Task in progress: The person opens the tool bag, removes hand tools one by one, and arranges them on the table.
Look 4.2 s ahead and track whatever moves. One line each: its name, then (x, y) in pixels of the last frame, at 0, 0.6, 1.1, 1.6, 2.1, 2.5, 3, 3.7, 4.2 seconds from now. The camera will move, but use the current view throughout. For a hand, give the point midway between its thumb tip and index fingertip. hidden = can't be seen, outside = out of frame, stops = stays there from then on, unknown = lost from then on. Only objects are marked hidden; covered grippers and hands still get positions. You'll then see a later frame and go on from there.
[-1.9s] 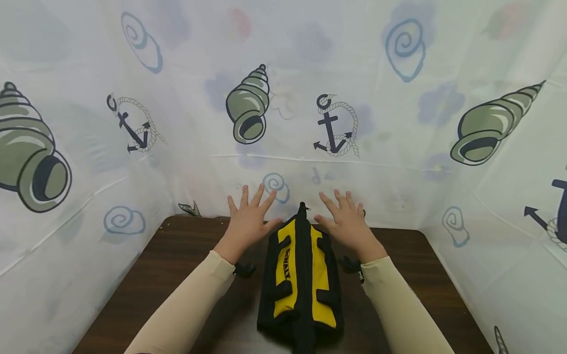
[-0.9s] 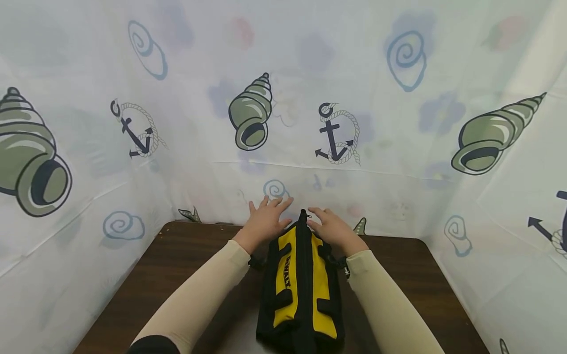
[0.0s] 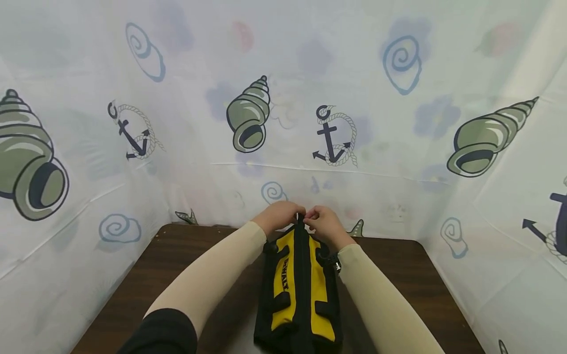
right hand: (297, 221) (300, 223) (300, 228) (298, 231) (300, 247) (301, 272) (305, 309) (306, 353) (302, 325)

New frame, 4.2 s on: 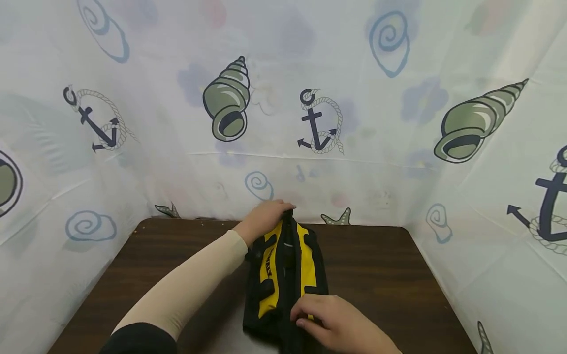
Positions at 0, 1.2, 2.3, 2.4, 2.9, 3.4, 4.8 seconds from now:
left hand: (284, 212) (255, 243) (235, 236) (233, 237) (239, 235) (256, 232) unknown
right hand: (287, 322) (317, 256) (333, 240) (334, 239) (330, 241) (322, 241) (272, 220)

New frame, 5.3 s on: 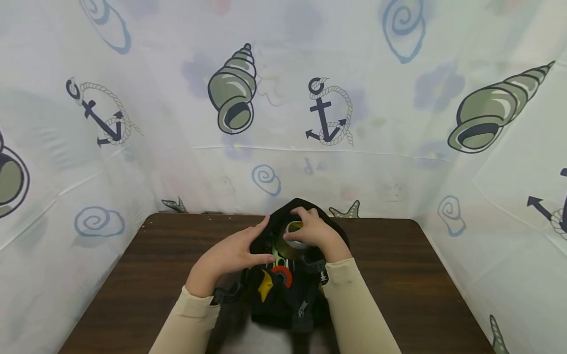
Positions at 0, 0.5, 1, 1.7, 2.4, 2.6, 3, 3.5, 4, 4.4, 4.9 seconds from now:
thin white tape roll with yellow core: (297, 233) (297, 233) (295, 235) (291, 233) (301, 228) (308, 224) (327, 225) (343, 223) (369, 217) (372, 222) (368, 231)
right hand: (280, 223) (284, 230) (284, 232) (282, 231) (293, 224) (300, 222) (321, 224) (338, 221) (363, 213) (366, 218) (361, 229)

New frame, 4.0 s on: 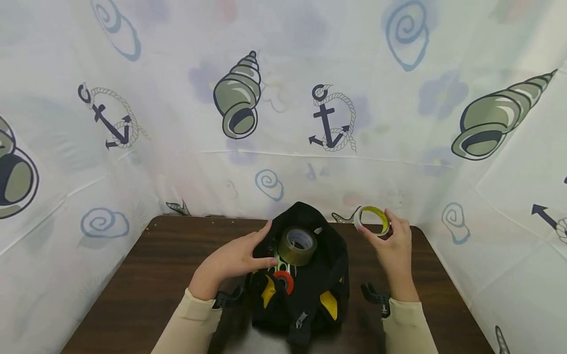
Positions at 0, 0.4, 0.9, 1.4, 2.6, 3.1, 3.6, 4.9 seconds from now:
thin white tape roll with yellow core: (371, 222) (374, 227) (371, 236) (366, 241) stops
right hand: (365, 218) (368, 224) (363, 234) (359, 239) (360, 242) (366, 236) (379, 214) (307, 239)

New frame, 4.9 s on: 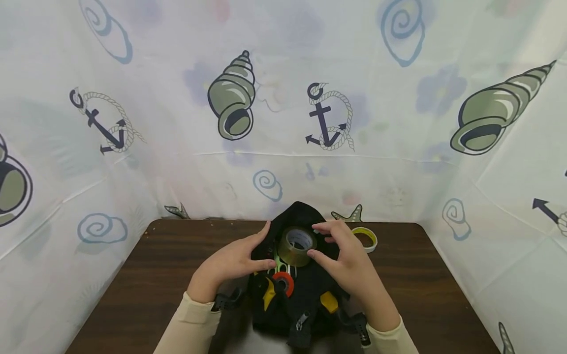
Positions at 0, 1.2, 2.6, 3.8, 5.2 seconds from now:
wide tan packing tape roll: (297, 246) (297, 246) (294, 245) (288, 248) (314, 228)
right hand: (305, 240) (284, 232) (290, 237) (281, 245) (308, 227)

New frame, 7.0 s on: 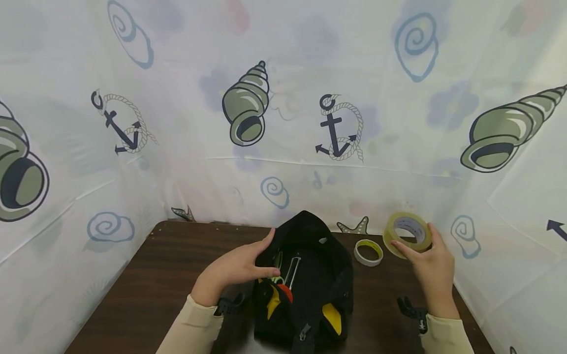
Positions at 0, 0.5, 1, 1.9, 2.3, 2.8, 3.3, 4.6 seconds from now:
wide tan packing tape roll: (408, 235) (409, 248) (403, 256) (397, 253) (396, 251) stops
right hand: (403, 232) (404, 243) (399, 251) (397, 253) (396, 254) (396, 254) (399, 247) (338, 236)

